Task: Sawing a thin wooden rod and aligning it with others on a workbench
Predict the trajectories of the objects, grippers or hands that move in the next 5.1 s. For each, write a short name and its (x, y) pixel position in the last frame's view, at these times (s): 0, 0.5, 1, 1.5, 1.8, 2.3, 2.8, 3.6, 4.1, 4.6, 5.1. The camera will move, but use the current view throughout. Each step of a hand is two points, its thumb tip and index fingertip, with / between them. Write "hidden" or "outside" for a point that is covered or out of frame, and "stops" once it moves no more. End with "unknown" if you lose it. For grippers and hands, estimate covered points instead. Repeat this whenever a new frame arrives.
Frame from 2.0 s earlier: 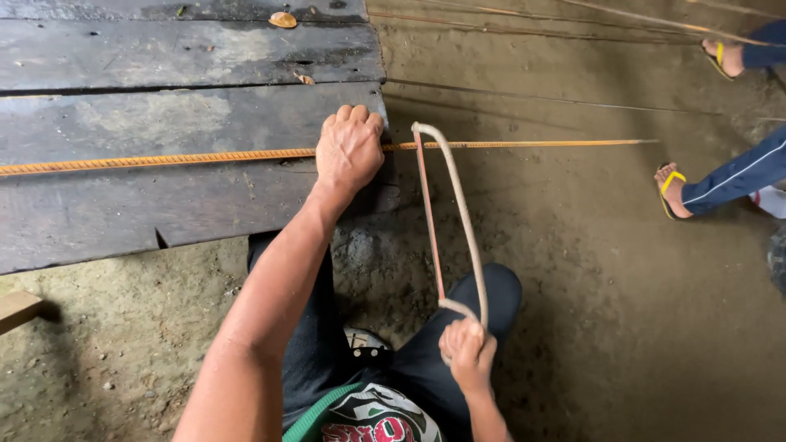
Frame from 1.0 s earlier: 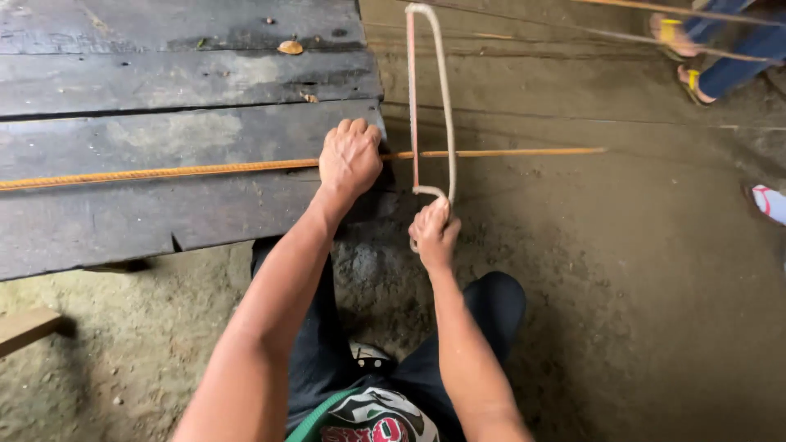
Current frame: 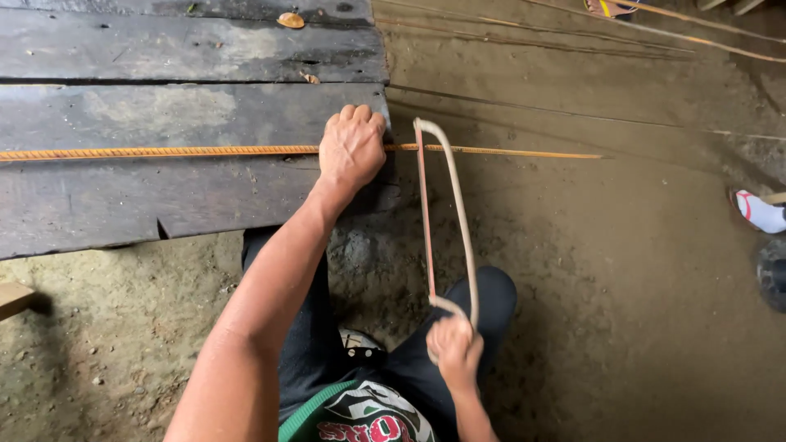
hacksaw with bent metal frame: (448, 231) (440, 115) (439, 117) (449, 235) (440, 97) (447, 188) (447, 223) (452, 223) (435, 89) (443, 185) (441, 106)
long orange ribbed rod: (215, 151) (207, 151) (199, 152) (213, 151) (200, 152) (207, 154) (217, 148) (213, 148) (188, 151) (205, 152) (194, 151)
right hand: (465, 310)/(455, 340) (455, 197)/(436, 236) (457, 205)/(437, 240) (470, 311)/(454, 346) (453, 180)/(435, 217) (469, 279)/(454, 296) (469, 310)/(454, 333) (466, 307)/(452, 320) (439, 171)/(425, 207) (467, 263)/(439, 294) (470, 171)/(442, 211)

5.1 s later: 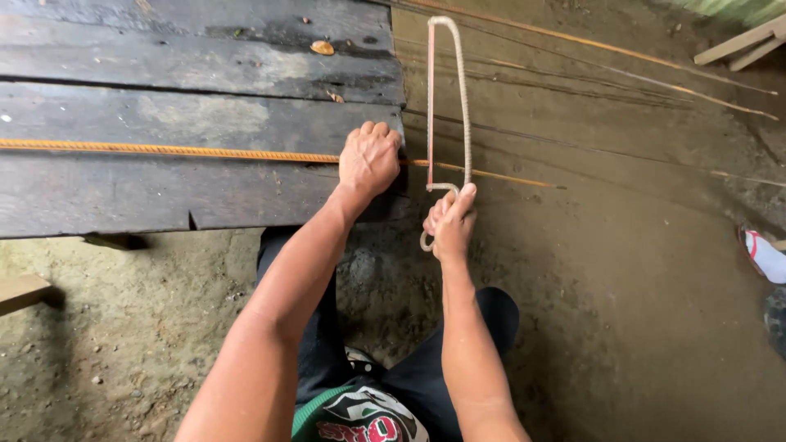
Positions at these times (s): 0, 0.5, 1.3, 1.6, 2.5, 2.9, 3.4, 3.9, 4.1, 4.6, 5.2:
hacksaw with bent metal frame: (450, 123) (457, 224) (449, 166) (448, 151) (455, 246) (448, 103) (450, 184) (452, 226) (452, 198) (449, 223) (446, 180)
long orange ribbed rod: (221, 152) (225, 148) (222, 151) (226, 151) (236, 147) (211, 147) (219, 150) (228, 147) (227, 151) (228, 148) (221, 147)
right hand: (473, 184)/(446, 220) (489, 299)/(463, 327) (475, 242)/(453, 270) (477, 227)/(453, 261) (480, 322)/(461, 351) (479, 166)/(453, 200) (483, 256)/(458, 286) (475, 305)/(458, 334) (476, 269)/(446, 278) (474, 300)/(452, 327) (467, 260)/(444, 288)

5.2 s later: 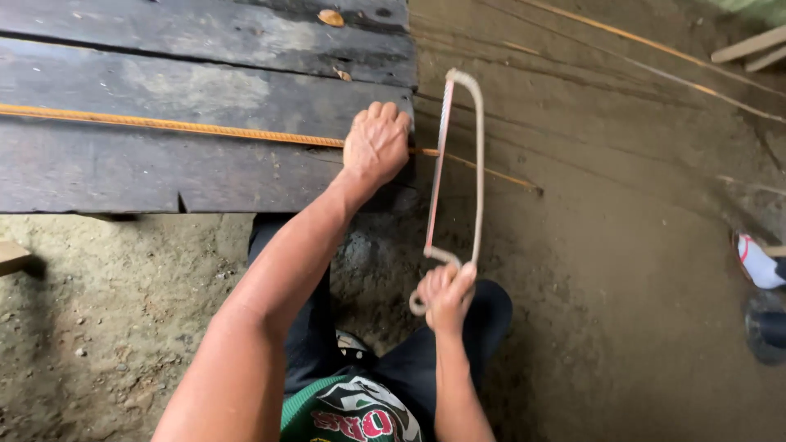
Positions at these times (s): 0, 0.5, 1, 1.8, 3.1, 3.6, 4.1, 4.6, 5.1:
hacksaw with bent metal frame: (458, 182) (466, 114) (472, 217) (466, 183) (441, 227) (447, 228) (460, 118) (458, 139) (455, 239)
long orange ribbed rod: (221, 130) (216, 129) (230, 131) (226, 128) (224, 132) (217, 129) (203, 123) (214, 128) (224, 125)
right hand: (473, 268)/(447, 294) (493, 181)/(465, 218) (505, 286)/(482, 315) (487, 252)/(466, 284) (447, 302)/(442, 321) (440, 304)/(427, 322) (466, 183)/(442, 209) (459, 211)/(441, 230) (471, 306)/(449, 338)

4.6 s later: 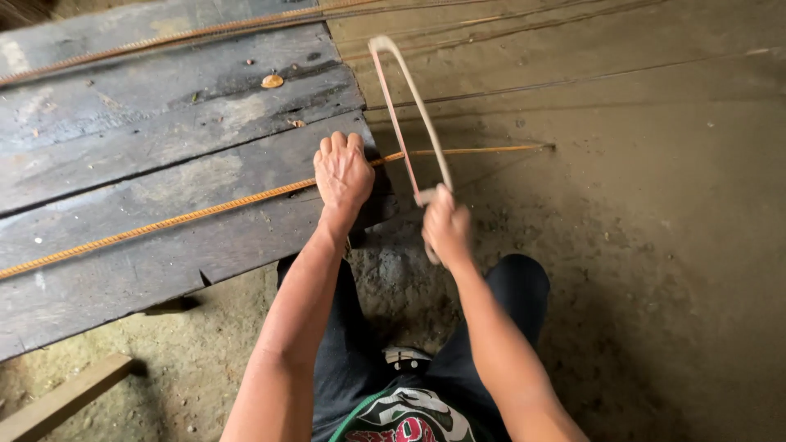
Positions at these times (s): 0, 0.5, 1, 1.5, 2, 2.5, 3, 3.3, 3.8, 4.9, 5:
hacksaw with bent metal frame: (415, 135) (445, 227) (423, 166) (408, 98) (441, 216) (448, 239) (397, 112) (402, 117) (460, 216) (396, 122) (423, 153)
long orange ribbed rod: (206, 212) (213, 207) (214, 207) (208, 212) (221, 207) (224, 205) (207, 209) (207, 212) (220, 207) (208, 212) (208, 205)
left hand: (356, 157)/(356, 154) (354, 155)/(354, 156) (354, 156)/(354, 156) (353, 156)/(354, 157) (354, 157)/(354, 156) (354, 153)/(354, 154) (357, 152)/(356, 152) (357, 152)/(356, 153) (353, 150)/(354, 146) (354, 146)/(353, 139) (353, 144)/(352, 137)
right hand: (442, 199)/(435, 223) (480, 285)/(472, 322) (454, 231)/(443, 265) (432, 154)/(418, 191) (472, 283)/(467, 313) (481, 317)/(478, 334) (427, 140)/(419, 173) (454, 145)/(424, 167) (531, 272)/(516, 314) (455, 148)/(444, 189) (489, 194)/(477, 237)

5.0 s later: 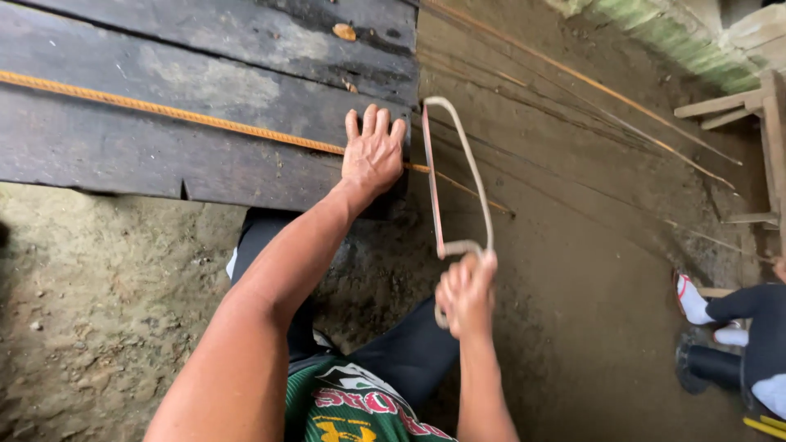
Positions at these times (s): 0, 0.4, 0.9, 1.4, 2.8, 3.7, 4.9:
hacksaw with bent metal frame: (457, 194) (447, 151) (464, 248) (454, 210) (447, 223) (450, 217) (446, 263)
right hand: (495, 258)/(466, 287) (478, 220)/(455, 242) (505, 326)/(476, 353) (485, 287)/(460, 314) (465, 308)/(443, 330) (469, 291)/(446, 319) (455, 346)/(436, 374)

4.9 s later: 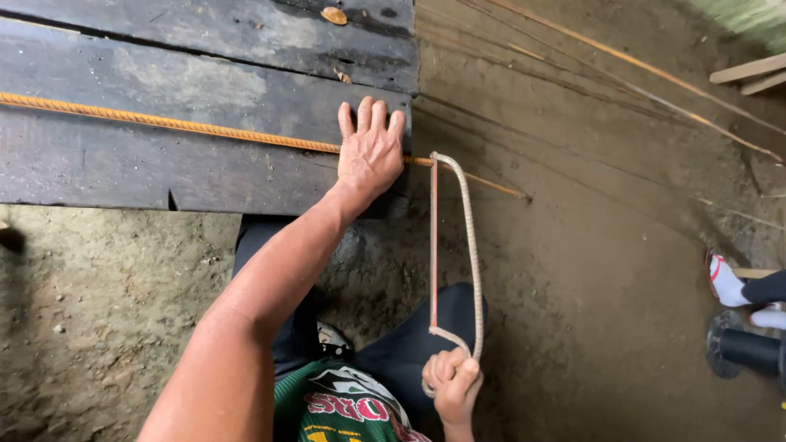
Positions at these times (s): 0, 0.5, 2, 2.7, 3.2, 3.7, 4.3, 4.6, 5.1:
hacksaw with bent metal frame: (454, 264) (453, 176) (480, 228) (410, 66) (371, 58) (383, 66) stops
long orange ribbed rod: (219, 130) (214, 135) (211, 136) (184, 131) (172, 126) (191, 126) (329, 143) (361, 151) (385, 166)
left hand: (392, 139)/(394, 128) (391, 138)/(392, 128) (388, 134)/(387, 124) (396, 161)/(388, 145) (397, 170)/(391, 152) (396, 172)/(391, 152) (412, 179)/(407, 166) (420, 179)/(395, 162) (403, 179)/(389, 148)
right hand: (468, 347)/(448, 376) (464, 260)/(445, 282) (466, 293)/(450, 313) (454, 172)/(476, 176) (429, 135)/(438, 127) (444, 197)/(439, 202) (442, 190)/(434, 198) (428, 176)/(429, 179) (435, 172)/(426, 174)

